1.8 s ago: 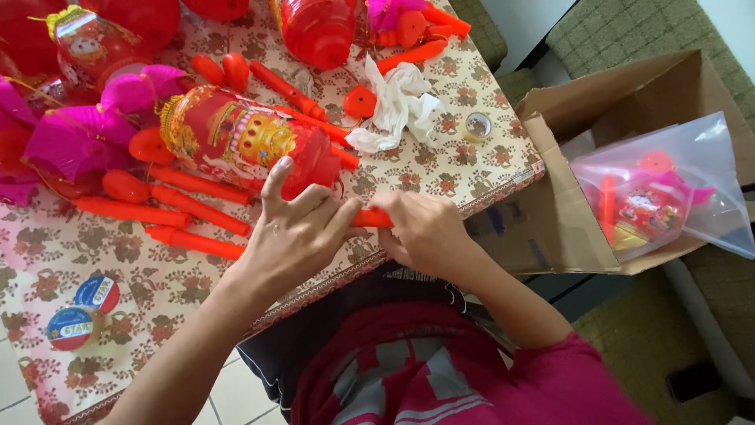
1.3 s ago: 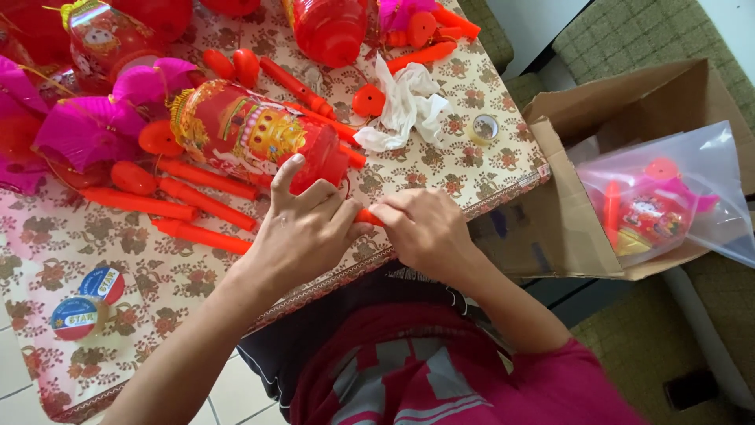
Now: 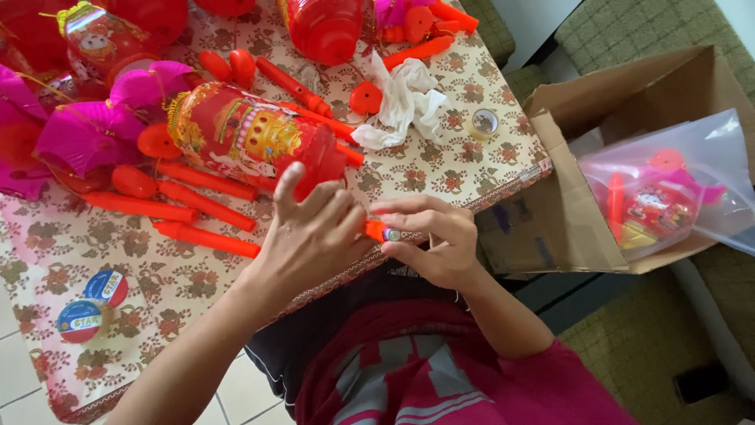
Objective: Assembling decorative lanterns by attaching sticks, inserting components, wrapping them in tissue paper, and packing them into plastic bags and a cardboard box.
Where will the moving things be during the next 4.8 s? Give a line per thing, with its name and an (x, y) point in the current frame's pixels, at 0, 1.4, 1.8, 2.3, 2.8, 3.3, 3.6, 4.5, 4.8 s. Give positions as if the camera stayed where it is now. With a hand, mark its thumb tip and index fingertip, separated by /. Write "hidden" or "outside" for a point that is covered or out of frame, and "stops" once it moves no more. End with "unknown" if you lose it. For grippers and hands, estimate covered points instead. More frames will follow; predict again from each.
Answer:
orange-red plastic lantern handle: (352, 224) (347, 222) (336, 198) (344, 191) (351, 195) (333, 189) (337, 171) (356, 178) (358, 183)
small blue and white battery: (390, 235) (480, 118) stops
small blue and white battery: hidden hidden hidden hidden hidden (398, 181) (494, 146) (487, 122) (486, 118)
left hand: (376, 230)/(354, 220) (366, 216)/(346, 212) (352, 205)/(332, 189) (346, 201)/(323, 181) (341, 194)/(328, 192) (329, 191)/(324, 178) (322, 184)/(297, 174) (344, 189)/(322, 175) (347, 196)/(329, 172)
right hand: (375, 244)/(379, 221) (374, 232)/(378, 206) (406, 184)/(384, 172) (422, 177)/(398, 171) (435, 165)/(416, 165) (408, 167)/(391, 170) (518, 109)/(502, 133) (476, 129)/(476, 118) (481, 131)/(490, 113)

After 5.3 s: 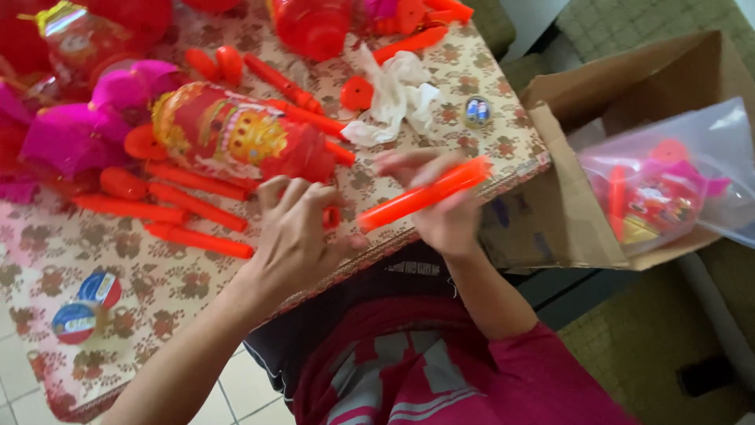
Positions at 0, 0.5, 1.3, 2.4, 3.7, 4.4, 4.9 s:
orange-red plastic lantern handle: (425, 195) (398, 208) (395, 224) (398, 216) (399, 221) (407, 169) (333, 159)
left hand: (371, 245)/(342, 201) (364, 228)/(353, 200) (370, 232)/(368, 216) (368, 227)/(358, 207) (320, 217)/(342, 174) (312, 180)/(232, 99) (182, 156)/(217, 123)
right hand: (458, 207)/(414, 187) (383, 218)/(376, 193) (383, 234)/(373, 199) (390, 235)/(388, 196) (397, 229)/(394, 227) (412, 179)/(405, 163) (387, 137)/(390, 94)

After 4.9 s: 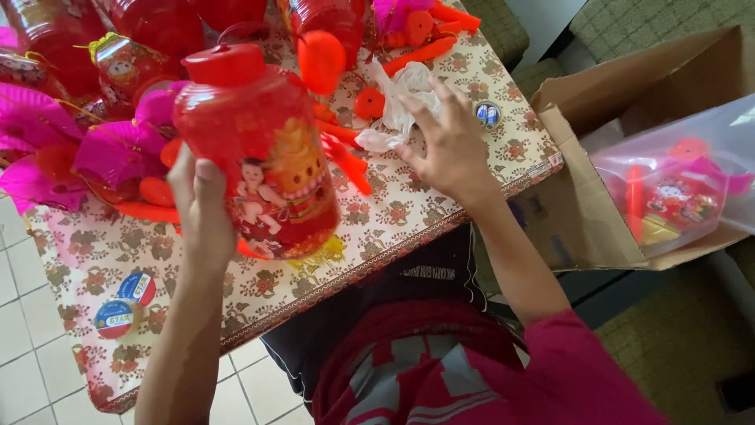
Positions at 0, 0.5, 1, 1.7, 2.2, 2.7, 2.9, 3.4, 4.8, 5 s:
large red printed lantern with gold tassel: (260, 156) (323, 166) (321, 158) (322, 172) (320, 165) (325, 158) (315, 161) (316, 162) (307, 166) (293, 147)
crumpled white tissue: (401, 104) (441, 125) (299, 216) (370, 197) (423, 145) (421, 149) (385, 205) (375, 208) (324, 159) (316, 222)
left hand: (209, 157)/(240, 129) (286, 171)/(308, 135) (324, 173)/(317, 139) (264, 173)/(291, 128) (256, 170)/(286, 124) (292, 166)/(295, 128) (283, 160)/(308, 135) (302, 183)/(301, 133) (260, 164)/(301, 139) (237, 159)/(285, 139)
right hand: (397, 140)/(399, 99) (472, 118)/(449, 124) (324, 262)/(309, 224) (361, 193)/(378, 184) (380, 170)/(368, 164) (391, 182)/(377, 168) (382, 196)/(386, 179) (367, 211)/(379, 192) (330, 181)/(326, 152) (316, 235)/(307, 227)

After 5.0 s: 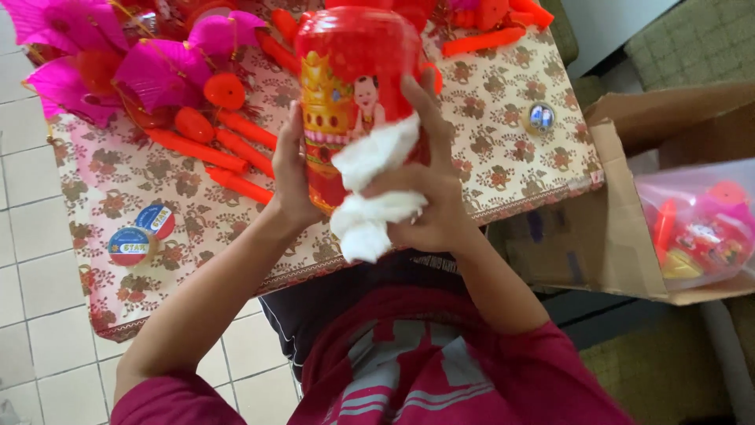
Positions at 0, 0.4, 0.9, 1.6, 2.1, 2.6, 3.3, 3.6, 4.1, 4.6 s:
large red printed lantern with gold tassel: (356, 106) (378, 152) (363, 130) (392, 144) (361, 104) (380, 146) (387, 137) (403, 153) (365, 119) (397, 149)
crumpled white tissue: (375, 189) (426, 95) (418, 72) (455, 60) (348, 194) (432, 58) (410, 210) (464, 132) (353, 227) (440, 146)
left hand: (295, 107)/(346, 97) (333, 130)/(371, 102) (323, 129)/(340, 85) (360, 152)/(374, 94) (328, 124)/(346, 101) (365, 139)/(347, 74) (333, 122)/(357, 85) (379, 169)/(386, 106) (302, 130)/(367, 121) (372, 184)/(380, 91)
right hand: (368, 202)/(365, 191) (427, 113)/(429, 92) (416, 111)/(420, 71) (470, 96)/(455, 63) (357, 210)/(341, 196) (436, 106)/(432, 68) (416, 213)/(415, 209) (467, 119)/(488, 75) (348, 230)/(364, 201) (450, 132)/(452, 105)

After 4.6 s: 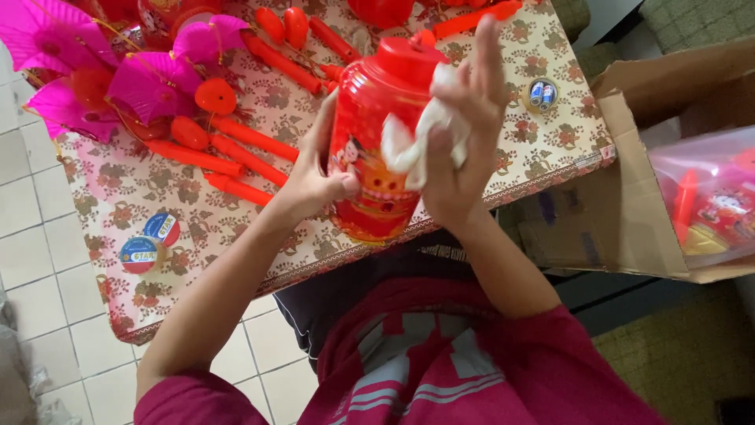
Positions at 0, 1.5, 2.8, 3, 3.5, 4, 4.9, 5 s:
large red printed lantern with gold tassel: (382, 142) (360, 111) (356, 129) (325, 125) (376, 152) (336, 127) (346, 153) (370, 164)
crumpled white tissue: (422, 136) (375, 170) (400, 69) (345, 170) (429, 59) (336, 212) (408, 211) (419, 215)
left hand: (356, 180)/(362, 84) (331, 145)/(340, 80) (301, 131)/(339, 138) (270, 112)/(337, 101) (320, 130)/(385, 131) (275, 110)/(341, 93) (343, 207)/(360, 131) (350, 223)/(362, 129)
right hand: (433, 121)/(430, 92) (373, 180)/(385, 128) (410, 80)/(405, 17) (357, 175)/(341, 140) (445, 63)/(431, 19) (352, 230)/(329, 198) (416, 217)/(427, 143) (426, 209)/(453, 135)

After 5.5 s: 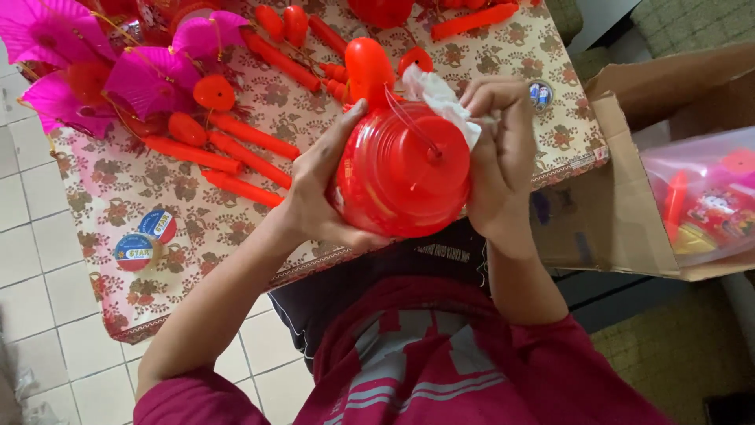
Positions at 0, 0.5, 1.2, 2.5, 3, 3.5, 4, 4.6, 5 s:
large red printed lantern with gold tassel: (401, 171) (386, 142) (383, 145) (377, 168) (338, 145) (351, 135) (376, 118) (379, 130) (362, 123)
crumpled white tissue: (444, 103) (457, 142) (442, 144) (421, 154) (418, 117) (414, 95) (451, 126) (455, 109) (458, 116)
left hand: (387, 243)/(352, 113) (395, 207)/(335, 95) (389, 211)/(329, 100) (383, 224)/(369, 99) (388, 188)/(384, 115) (400, 180)/(375, 98) (386, 179)/(325, 68) (397, 191)/(348, 90) (397, 195)/(369, 105)
right hand: (478, 116)/(470, 114) (446, 185)/(454, 164) (455, 173)/(451, 166) (446, 176)/(440, 157) (411, 138)/(419, 117) (405, 123)/(408, 108) (436, 165)/(444, 155) (461, 157)/(457, 129) (448, 150)/(447, 124)

